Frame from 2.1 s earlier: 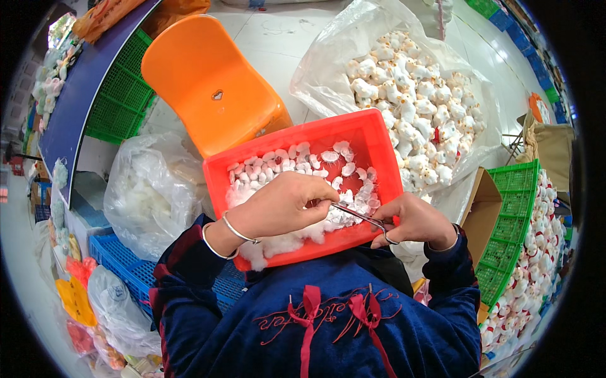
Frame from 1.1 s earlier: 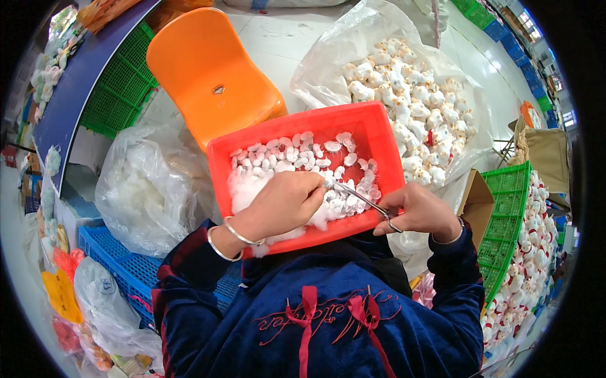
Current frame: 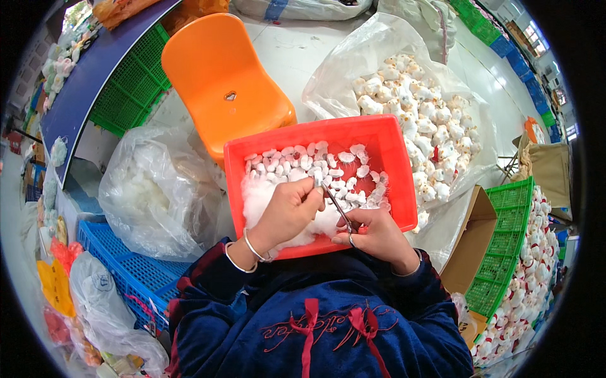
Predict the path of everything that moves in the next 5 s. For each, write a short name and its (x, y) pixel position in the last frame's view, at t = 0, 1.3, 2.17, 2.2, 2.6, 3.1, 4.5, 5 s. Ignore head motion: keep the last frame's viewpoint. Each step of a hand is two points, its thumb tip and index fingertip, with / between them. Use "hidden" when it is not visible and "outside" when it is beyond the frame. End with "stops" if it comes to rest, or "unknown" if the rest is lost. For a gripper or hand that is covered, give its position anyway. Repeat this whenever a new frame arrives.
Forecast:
metal forceps: (338, 208) (390, 204) (332, 207) (332, 207) (372, 184) (361, 195) (357, 197) (328, 218)
wad of white stuffing: (260, 200) (326, 200) (300, 224) stops
small white fabric piece: (317, 178) hidden (292, 145) (292, 145) (313, 167) (321, 180) (320, 181) (271, 142)
left hand: (317, 192)/(324, 198) (291, 209)/(287, 207) (275, 141)/(291, 145) (276, 142)/(292, 145) (300, 164)/(307, 159) (319, 181)/(321, 176) (318, 182)/(320, 185) (266, 144)/(274, 146)
right hand: (335, 239)/(342, 226) (391, 233)/(383, 208) (356, 231)/(352, 194) (354, 230)/(351, 198) (380, 215)/(383, 191) (374, 219)/(374, 195) (376, 215)/(372, 188) (349, 237)/(341, 214)

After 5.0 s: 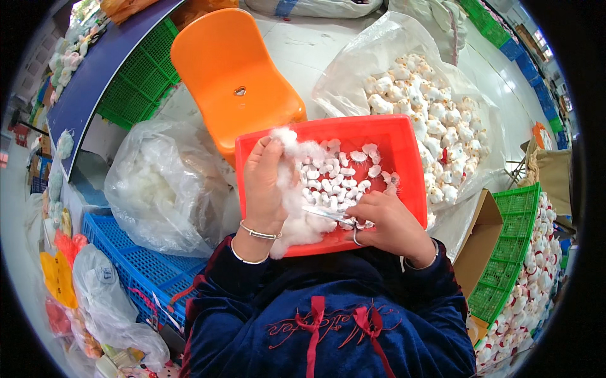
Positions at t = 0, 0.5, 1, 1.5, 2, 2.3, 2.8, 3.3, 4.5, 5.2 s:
metal forceps: (336, 217) (366, 192) (366, 192) (360, 197) (362, 208) (360, 203) (357, 189) (367, 193) (373, 186) (359, 192)
small white fabric piece: (281, 139) (324, 172) (315, 177) (325, 188) (348, 203) (324, 183) (324, 166) (326, 180) (324, 169) (316, 172)
left hand: (276, 140)/(284, 142) (318, 180)/(321, 174) (318, 187)/(319, 182) (321, 193)/(323, 185) (335, 202)/(340, 198) (319, 185)/(321, 181) (315, 172)/(321, 162) (317, 184)/(323, 175) (321, 172)/(324, 177) (314, 172)/(319, 174)
right hand: (357, 237)/(349, 213) (380, 215)/(380, 194) (391, 219)/(389, 183) (383, 225)/(379, 190) (378, 227)/(371, 209) (386, 228)/(383, 203) (373, 218)/(375, 191) (386, 217)/(385, 195) (391, 210)/(388, 181) (390, 211)/(385, 178)

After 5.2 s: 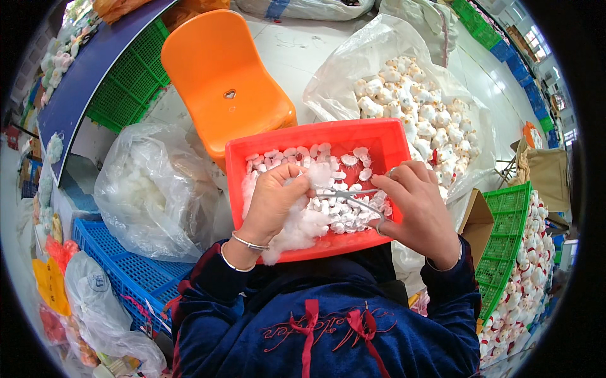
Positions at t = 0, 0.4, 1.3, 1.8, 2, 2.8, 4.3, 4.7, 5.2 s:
metal forceps: (352, 197) (348, 194) (352, 196) (359, 192) (347, 194) (338, 195) (338, 196) (342, 204) (316, 214)
left hand: (307, 176)/(312, 179) (314, 179)/(317, 180) (312, 190)/(320, 181) (306, 186)/(309, 186) (307, 185)/(310, 185) (300, 178)/(306, 178) (300, 182)/(307, 182) (310, 186)/(316, 179) (305, 183)/(304, 169)
right hand: (383, 215)/(378, 182) (368, 217)/(366, 196) (372, 224)/(371, 202) (380, 221)/(378, 188) (376, 219)/(372, 189) (355, 226)/(356, 191) (358, 218)/(356, 182) (358, 230)/(355, 212) (304, 245)/(304, 240)

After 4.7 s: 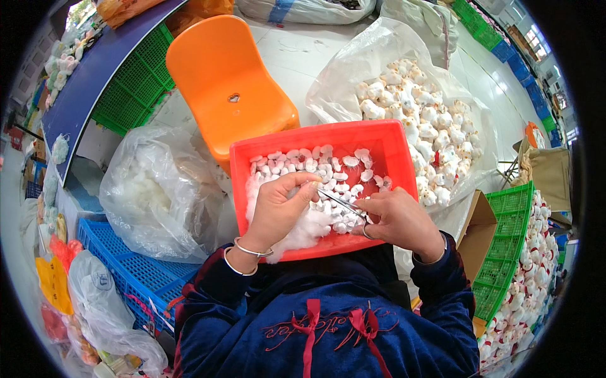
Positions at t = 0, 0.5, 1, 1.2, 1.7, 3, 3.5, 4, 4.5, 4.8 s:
metal forceps: (344, 204) (318, 214) (325, 207) (331, 200) (341, 187) (335, 200) (333, 196) (336, 205) (333, 202) (332, 200)
small white fabric piece: (315, 187) (312, 171) (298, 181) (302, 179) (295, 171) (307, 188) (303, 186) (309, 189) (299, 179) (299, 177)
left hand: (312, 186)/(318, 180) (307, 183)/(306, 169) (303, 184)/(305, 172) (303, 187)/(304, 172) (297, 181)/(296, 174) (302, 188)/(306, 183) (297, 183)/(303, 179) (306, 192)/(313, 183) (306, 190)/(312, 183) (305, 187)/(309, 187)
right hand: (360, 230)/(357, 212) (306, 244)/(307, 239) (333, 227)/(335, 204) (341, 228)/(344, 207) (347, 225)/(355, 194) (355, 221)/(355, 200) (354, 222)/(353, 188) (351, 231)/(349, 209) (348, 231)/(351, 208) (346, 231)/(350, 208)

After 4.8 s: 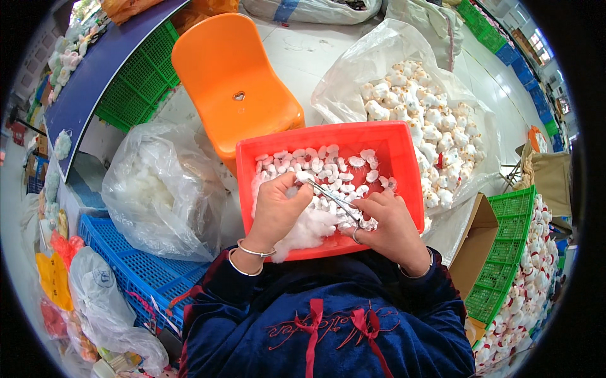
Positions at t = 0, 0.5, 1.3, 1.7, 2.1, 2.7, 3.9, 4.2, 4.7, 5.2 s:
metal forceps: (337, 200) (331, 201) (343, 205) (421, 177) (419, 178) (386, 169) (356, 193) (356, 195) (357, 201) (361, 216)
small white fabric piece: hidden hidden hidden hidden hidden (363, 187) (332, 184) (329, 179) (332, 181) (334, 203)
left hand: (310, 187)/(314, 186) (312, 188)/(314, 188) (308, 186)/(312, 182) (322, 175)/(319, 167) (348, 164)/(341, 161) (359, 191)/(358, 188) (328, 179)/(332, 182) (325, 180)/(329, 182) (325, 182)/(329, 180) (326, 197)/(328, 199)
right hand: (350, 232)/(354, 208) (333, 233)/(341, 217) (359, 237)/(363, 219) (402, 202)/(406, 187) (401, 204)/(406, 188) (364, 195)/(368, 182) (373, 216)/(376, 188) (375, 223)/(376, 203) (367, 240)/(369, 214) (372, 255)/(365, 220)

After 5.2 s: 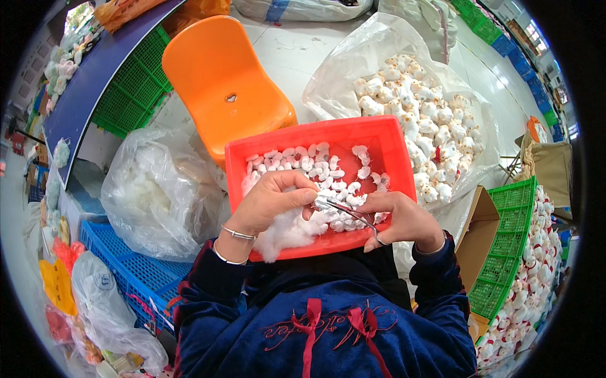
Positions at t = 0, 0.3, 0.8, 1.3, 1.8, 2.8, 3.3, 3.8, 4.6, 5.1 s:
metal forceps: (352, 214) (353, 217) (359, 221) (356, 224) (366, 220) (369, 217) (368, 217) (366, 216) (348, 214) (349, 215)
small white fabric piece: (321, 201) (320, 208) (331, 210) (325, 215) (332, 209) (330, 204) (324, 202) (328, 206) (320, 193) (320, 194)
left hand: (312, 195)/(315, 197) (315, 203)/(316, 203) (327, 215)/(335, 213) (319, 217)/(319, 215) (330, 217)/(336, 205) (328, 214)/(335, 195) (317, 198)/(310, 209) (325, 199)/(321, 206) (315, 192)/(318, 194) (314, 193)/(317, 195)
right hand: (364, 252)/(357, 217) (367, 253)/(357, 222) (367, 250)/(364, 228) (371, 250)/(371, 231) (383, 250)/(390, 232) (391, 246)/(396, 227) (395, 241)/(399, 225) (395, 234)/(397, 217) (368, 244)/(370, 228) (366, 245)/(373, 233)

